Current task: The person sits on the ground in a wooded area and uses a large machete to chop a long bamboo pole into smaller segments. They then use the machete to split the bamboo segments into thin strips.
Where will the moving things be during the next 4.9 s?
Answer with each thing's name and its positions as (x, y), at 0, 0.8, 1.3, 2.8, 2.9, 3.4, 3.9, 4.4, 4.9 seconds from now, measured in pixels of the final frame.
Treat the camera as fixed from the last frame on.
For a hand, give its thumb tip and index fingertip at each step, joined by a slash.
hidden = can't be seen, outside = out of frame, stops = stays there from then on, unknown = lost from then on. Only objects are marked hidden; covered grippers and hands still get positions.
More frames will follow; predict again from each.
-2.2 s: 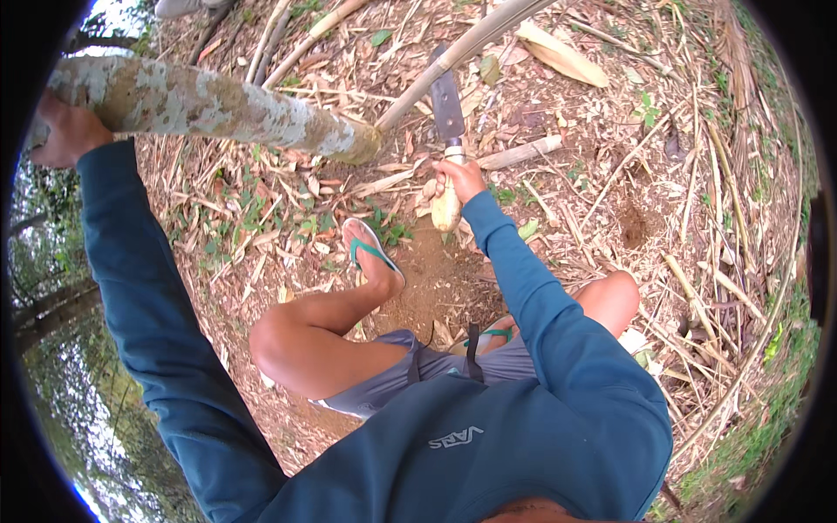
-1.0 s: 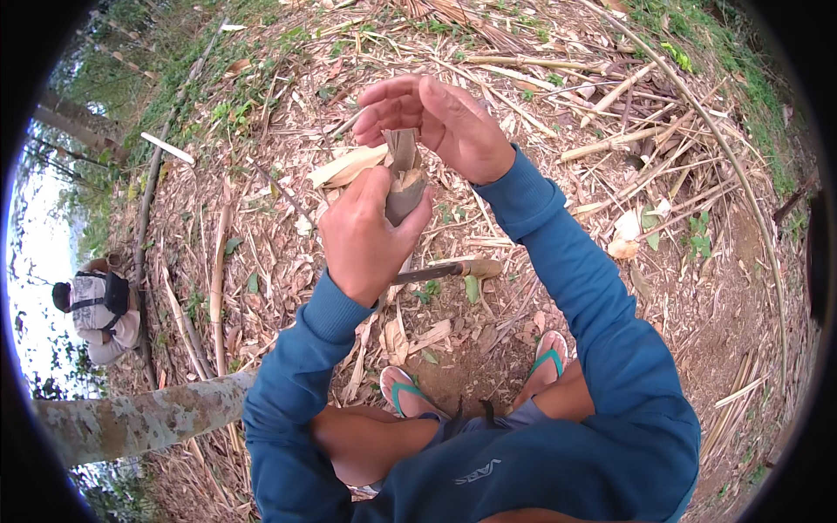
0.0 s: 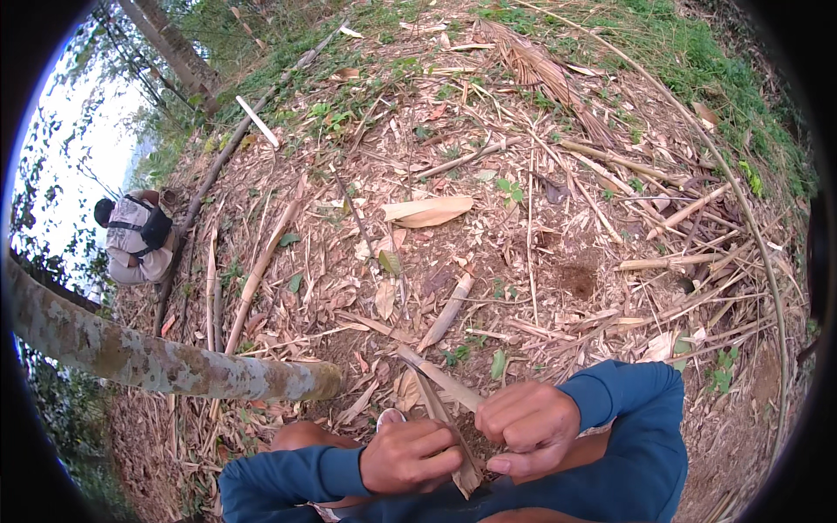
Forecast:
machete with wooden handle: (485, 351) (485, 351) (485, 351) (406, 352) (419, 341) (444, 314) (471, 313) (458, 264) (337, 235)
bamboo piece with brown skin: (442, 421) (436, 408) (281, 366) (283, 360) (281, 362) (268, 328) (237, 336) (307, 243) (366, 248)
wide pale bamboo slat: (442, 378) (504, 372) (487, 269) (441, 315) (441, 315) (454, 321) (448, 300) (495, 242) (495, 242)
left hand: (448, 462)/(446, 456) (470, 462)/(460, 460) (291, 339)/(279, 342) (202, 331)/(225, 328) (200, 335)/(222, 331) (203, 312)/(203, 295) (171, 313)/(169, 281) (252, 216)/(257, 192) (333, 230)/(338, 204)
right hand: (492, 455)/(533, 437) (574, 384)/(597, 387) (598, 190)/(589, 194) (444, 376)/(445, 368) (455, 366)/(455, 361) (481, 344)/(485, 335) (510, 328)/(509, 321) (480, 301)/(485, 295) (397, 302)/(404, 280)

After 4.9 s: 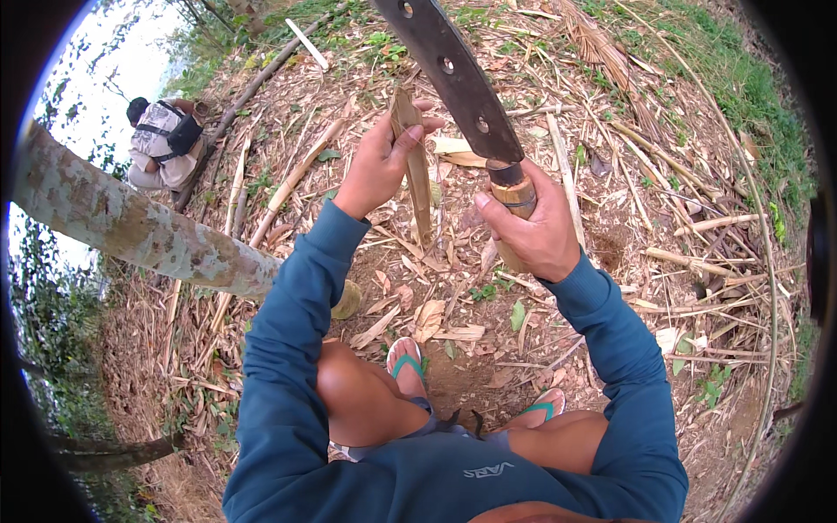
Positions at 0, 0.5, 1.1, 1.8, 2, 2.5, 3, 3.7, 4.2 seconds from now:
machete with wooden handle: (471, 105) (451, 120) (440, 94) (443, 81) (432, 92) (444, 111) (524, 115) (466, 159) (492, 209)
bamboo piece with brown skin: (416, 170) (430, 165) (448, 146) (467, 150) (460, 145) (472, 159) (510, 98) (429, 129) (472, 170)
left hand: (420, 126)/(426, 105) (445, 166)/(432, 130) (445, 180)/(426, 149) (454, 222)/(424, 187) (446, 202)/(431, 185) (453, 217)/(437, 194) (502, 153)/(496, 143) (424, 83)/(411, 89) (481, 130)/(465, 132)
right hand: (482, 200)/(486, 184) (478, 210)/(481, 191) (478, 161)/(487, 154) (464, 167)/(475, 161) (464, 179)/(473, 172) (462, 172)/(470, 158) (528, 165)/(539, 164) (448, 234)/(458, 217) (480, 238)/(488, 227)

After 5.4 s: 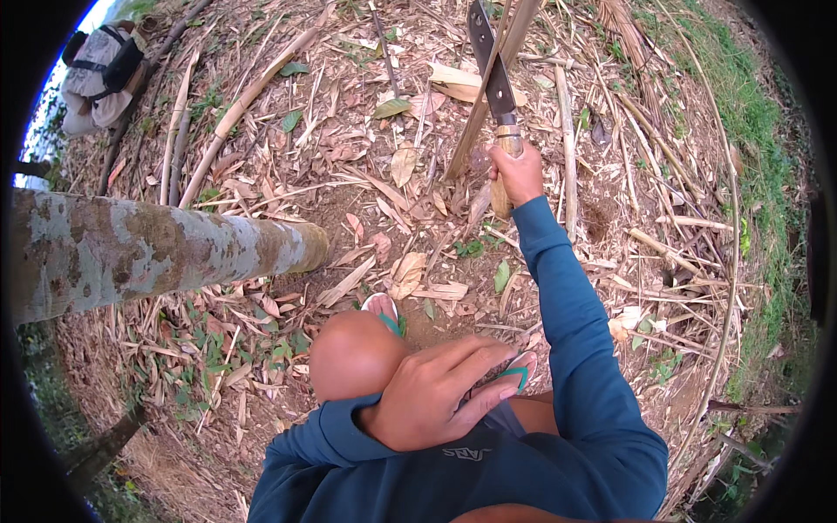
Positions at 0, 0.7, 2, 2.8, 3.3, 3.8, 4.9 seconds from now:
machete with wooden handle: (497, 89) (494, 90) (465, 163) (433, 204) (529, 193) (495, 209) (483, 203)
bamboo piece with brown skin: (480, 92) (480, 92) (480, 92) (350, 133) (418, 107) (441, 119) (440, 130)
left hand: (509, 400)/(511, 357) (489, 434)/(496, 386) (396, 142)/(359, 90) (320, 72)/(332, 78) (433, 64)/(432, 67) (471, 75)/(464, 69) (459, 62)/(445, 54)
right hand: (494, 150)/(499, 151) (492, 168)/(499, 167) (464, 202)/(473, 198) (404, 255)/(402, 257) (487, 253)/(492, 247) (477, 271)/(481, 266) (474, 265)/(478, 262)

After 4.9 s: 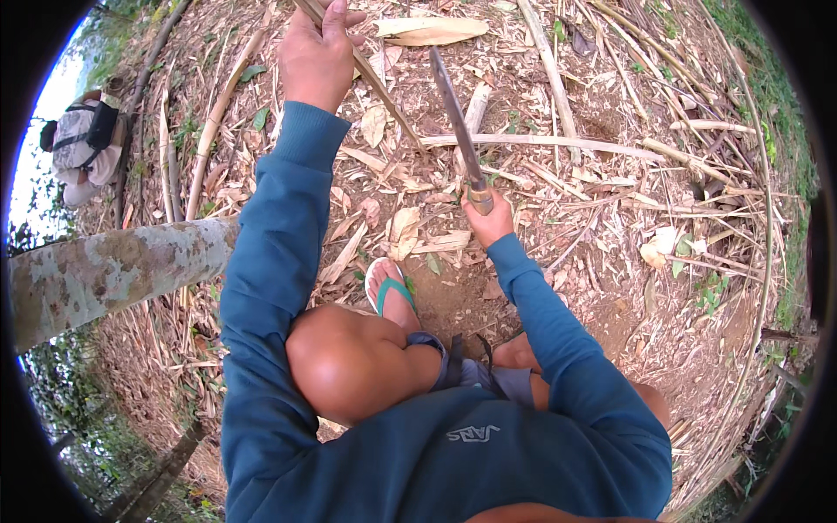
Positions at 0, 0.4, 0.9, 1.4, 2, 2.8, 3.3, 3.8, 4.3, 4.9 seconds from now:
machete with wooden handle: (462, 135) (447, 170) (498, 110) (552, 126) (506, 203) (511, 206) (488, 240) (523, 197) (549, 166) (536, 179)
bamboo piece with brown skin: (366, 71) (315, 76) (384, 95) (402, 83) (482, 194) (537, 207) (537, 200) (514, 219) (511, 202) (497, 221)
left hand: outside outside (374, 94)/(345, 80) (406, 162)/(393, 155) (423, 226)/(428, 244) (449, 275)/(461, 293) (459, 276)/(469, 294) (461, 286)/(468, 304) (439, 275)/(444, 296) (427, 287)/(428, 306)
right hand: (467, 203)/(473, 199) (455, 213)/(463, 215) (501, 175)/(510, 179) (554, 188)/(560, 196) (543, 255)/(552, 239) (540, 259)/(542, 247) (544, 262)/(547, 248) (557, 233)/(560, 218) (561, 214)/(567, 205) (549, 229)/(554, 221)

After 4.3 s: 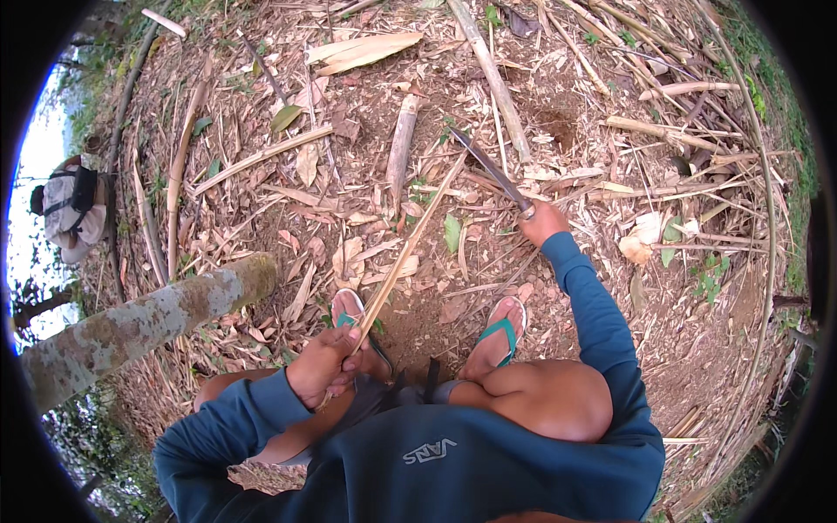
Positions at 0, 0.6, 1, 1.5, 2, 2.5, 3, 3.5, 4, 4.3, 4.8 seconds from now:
machete with wooden handle: (497, 175) (482, 193) (413, 266) (405, 297) (459, 215) (440, 237) (480, 197) (492, 182) (474, 187) (428, 218) (470, 191)
bamboo piece with brown skin: (408, 248) (404, 264) (411, 236) (418, 247) (412, 250) (412, 249) (415, 247) (407, 241) (380, 237) (368, 241) (373, 233)
left hand: (356, 327)/(364, 346) (355, 335)/(360, 353) (351, 322)/(357, 340) (367, 333)/(372, 352) (363, 333)/(366, 351) (361, 336)/(365, 353) (361, 339)/(367, 355) (344, 332)/(351, 350) (307, 331)/(302, 341) (293, 330)/(285, 326) (286, 322)/(280, 324)
right hand: (517, 227)/(524, 215) (502, 246)/(509, 236) (472, 289)/(474, 273) (474, 305)/(474, 286) (495, 263)/(500, 248) (496, 265)/(495, 256) (511, 242)/(515, 233) (514, 229)/(520, 224) (495, 239)/(499, 232) (470, 262)/(472, 251) (495, 234)/(504, 233)

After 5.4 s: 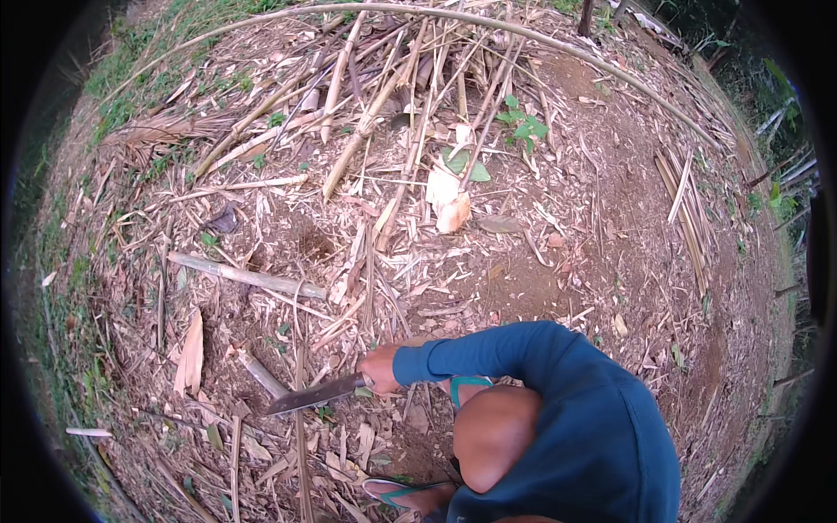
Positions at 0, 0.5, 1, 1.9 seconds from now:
machete with wooden handle: (322, 394) (314, 445) (314, 426) (338, 360)
bamboo piece with brown skin: (302, 451) (294, 400) (296, 391) (298, 445)
left hand: outside outside/(287, 521) (290, 520)/(286, 515) outside
right hand: (382, 380)/(379, 372) (372, 426)/(367, 415) (370, 410)/(367, 401) (380, 386)/(394, 377)

